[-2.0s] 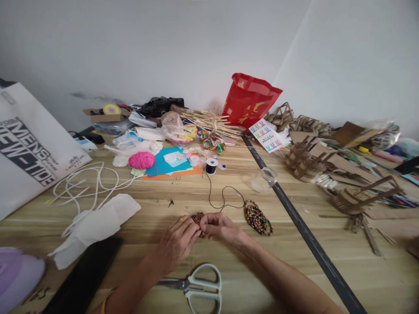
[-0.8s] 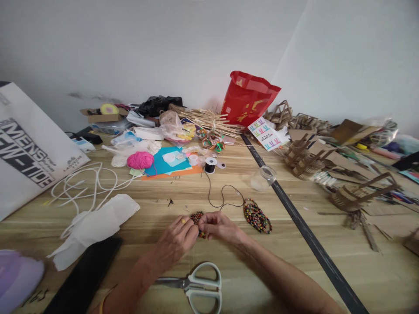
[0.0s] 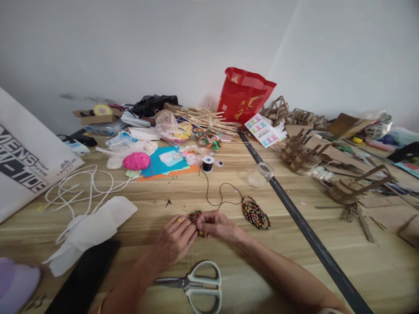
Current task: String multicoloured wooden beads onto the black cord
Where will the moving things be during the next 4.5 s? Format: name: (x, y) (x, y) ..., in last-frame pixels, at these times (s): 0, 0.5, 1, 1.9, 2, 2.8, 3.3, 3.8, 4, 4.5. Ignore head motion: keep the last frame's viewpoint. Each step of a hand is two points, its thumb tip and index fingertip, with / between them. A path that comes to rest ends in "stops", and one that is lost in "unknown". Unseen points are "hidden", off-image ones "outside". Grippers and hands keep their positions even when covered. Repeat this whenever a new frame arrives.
multicoloured bead bracelet: (200, 233) (200, 235) (196, 237) (195, 238) (195, 239) (198, 238) (200, 236) (202, 239) (200, 237) (197, 245)
left hand: (195, 230)/(194, 235) (193, 231)/(194, 236) (191, 227)/(190, 238) (197, 227)/(192, 235) (198, 227)/(193, 233) (202, 227)/(196, 233) (205, 234)/(199, 230) (206, 234)/(199, 235) (204, 233)/(196, 234) (206, 237)/(200, 237)
right hand: (195, 227)/(200, 230) (195, 229)/(199, 231) (199, 230)/(200, 233) (201, 231)/(199, 232) (202, 230)/(199, 231) (198, 233)/(199, 233) (201, 228)/(201, 230) (202, 230)/(201, 233) (204, 232)/(202, 231) unknown

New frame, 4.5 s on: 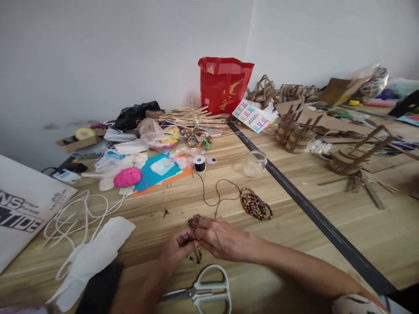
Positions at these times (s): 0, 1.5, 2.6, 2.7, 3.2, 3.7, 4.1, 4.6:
multicoloured bead bracelet: (196, 255) (195, 247) (192, 250) stops
left hand: (203, 244)/(198, 245) (198, 244)/(195, 241) (197, 241)/(194, 246) (197, 241)/(194, 246) (196, 242)/(190, 246) stops

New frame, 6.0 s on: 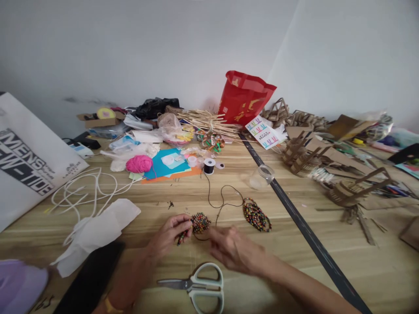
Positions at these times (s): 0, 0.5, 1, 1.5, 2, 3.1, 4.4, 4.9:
white-handled scissors: (195, 286) (195, 288) (222, 236) (206, 228) (202, 232) (193, 224) (212, 222) (208, 224)
multicoloured bead bracelet: (183, 234) (182, 230) (180, 228) (181, 226) (182, 228) (181, 225) (182, 222) (185, 223)
left hand: (194, 223)/(191, 227) (191, 219)/(190, 224) (187, 214)/(188, 218) (185, 212)/(187, 218) (185, 214)/(187, 217) (183, 211)/(183, 216) (186, 210)/(186, 214) (189, 211)/(188, 217)
right hand: (210, 251)/(207, 245) (205, 289)/(197, 277) (230, 264)/(213, 233) (205, 247)/(201, 219) (201, 247)/(198, 220) (195, 231)/(191, 220) (214, 223)/(203, 230) (209, 230)/(204, 232)

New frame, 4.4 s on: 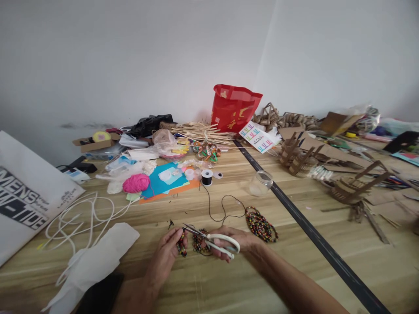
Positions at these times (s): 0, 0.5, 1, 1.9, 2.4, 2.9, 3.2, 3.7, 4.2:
white-handled scissors: (213, 241) (210, 243) (206, 243) (199, 242) (201, 253) (189, 292) (195, 291) stops
multicoloured bead bracelet: (182, 244) (186, 245) (184, 244) (181, 245) (160, 232) (167, 234) (169, 236) (172, 235) (188, 242)
left hand: (185, 231)/(186, 234) (189, 232)/(188, 238) (188, 231)/(187, 238) (185, 230)/(184, 236) (158, 221)/(158, 225) (168, 223)/(168, 223) (170, 225)/(170, 225) (172, 225)/(174, 225) (188, 234)/(190, 228)
right hand: (216, 242)/(206, 250) (211, 252)/(206, 252) (204, 253)/(202, 252) (195, 249)/(201, 254) (204, 260)/(202, 253) (199, 291)/(199, 287) (190, 240)/(192, 236) (199, 227)/(198, 229) (219, 242)/(218, 237)

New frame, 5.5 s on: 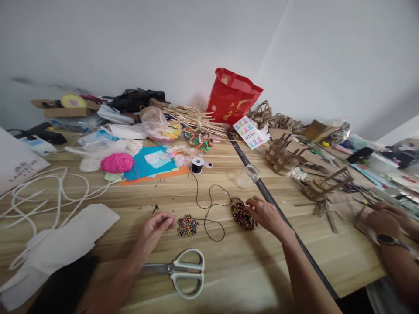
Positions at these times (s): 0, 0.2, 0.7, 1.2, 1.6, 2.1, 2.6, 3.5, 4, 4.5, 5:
left hand: (178, 221)/(174, 221) (176, 220)/(173, 220) (180, 225)/(184, 213) (191, 238)/(196, 218) (192, 240)/(201, 225) (190, 241)/(199, 224) (185, 234)/(194, 220) (174, 223)/(184, 217) (176, 222)/(184, 217) (176, 220)/(183, 215) (179, 219)/(185, 218)
right hand: (246, 207)/(245, 208) (224, 210)/(223, 212) (204, 220)/(202, 219) (215, 204)/(217, 206) (207, 214)/(208, 214) (195, 215)/(193, 217) (194, 218)/(189, 217) (189, 223)/(182, 223) (191, 217)/(188, 218) (193, 214)/(193, 216) (193, 213)/(194, 216)

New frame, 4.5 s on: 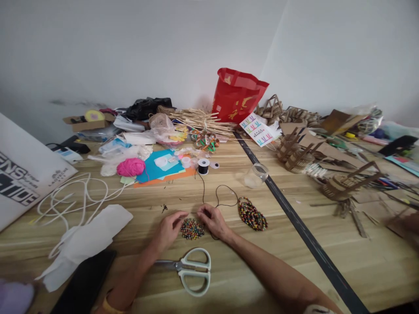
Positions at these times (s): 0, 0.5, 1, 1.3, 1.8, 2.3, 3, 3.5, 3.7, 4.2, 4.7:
left hand: (182, 220)/(190, 216) (186, 219)/(191, 218) (186, 217)/(190, 220) (185, 218)/(189, 221) (184, 221)/(188, 223) (185, 220)/(190, 221) (186, 219)/(189, 223) (185, 221)/(188, 224) (189, 228)/(193, 232) (191, 229)/(194, 234) (186, 227)/(186, 225)
right hand: (199, 214)/(198, 216) (199, 213)/(200, 216) (198, 215)/(200, 218) (198, 215)/(200, 218) (196, 215)/(199, 219) (196, 215)/(199, 219) (196, 215)/(199, 219) (197, 215)/(199, 218) (197, 215)/(200, 218) (198, 218)/(200, 220) (195, 228)/(194, 230)

